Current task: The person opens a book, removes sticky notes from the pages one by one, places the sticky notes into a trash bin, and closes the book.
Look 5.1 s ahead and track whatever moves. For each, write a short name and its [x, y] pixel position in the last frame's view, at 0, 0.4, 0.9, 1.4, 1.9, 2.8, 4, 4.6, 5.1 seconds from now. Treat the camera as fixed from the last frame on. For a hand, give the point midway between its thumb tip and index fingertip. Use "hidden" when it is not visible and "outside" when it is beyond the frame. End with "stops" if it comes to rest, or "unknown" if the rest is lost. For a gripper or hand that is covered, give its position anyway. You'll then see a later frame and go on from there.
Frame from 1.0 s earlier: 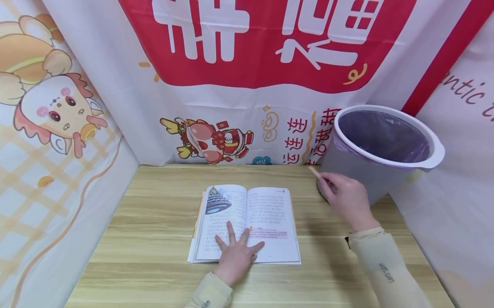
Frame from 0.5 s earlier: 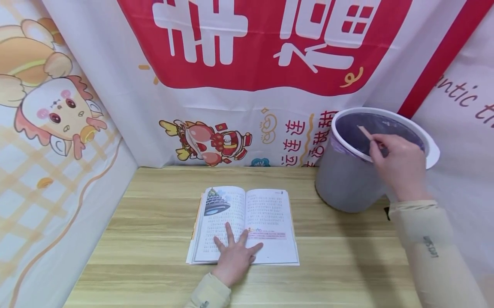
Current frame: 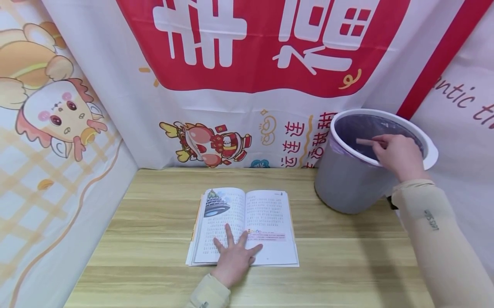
orange and white paperback book: [244, 228] [244, 228] [244, 228] [244, 228] [250, 229] [249, 228] [270, 226] [249, 230] [251, 233]
right hand: [370, 143] [371, 142] [347, 179] [293, 234] [296, 232] [291, 231] [297, 217] [256, 226] [227, 253]

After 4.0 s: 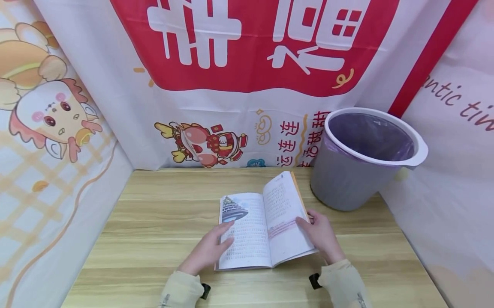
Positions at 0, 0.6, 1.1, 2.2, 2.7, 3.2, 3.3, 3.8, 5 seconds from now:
orange and white paperback book: [266, 224] [245, 228] [247, 231] [247, 232] [247, 233] [247, 232] [247, 232] [245, 232] [265, 216]
left hand: [231, 230] [213, 223] [214, 220] [222, 227] unknown
right hand: [293, 214] [252, 224] [224, 251] [271, 229] [268, 232] [265, 232] [264, 231] [258, 229] [275, 207]

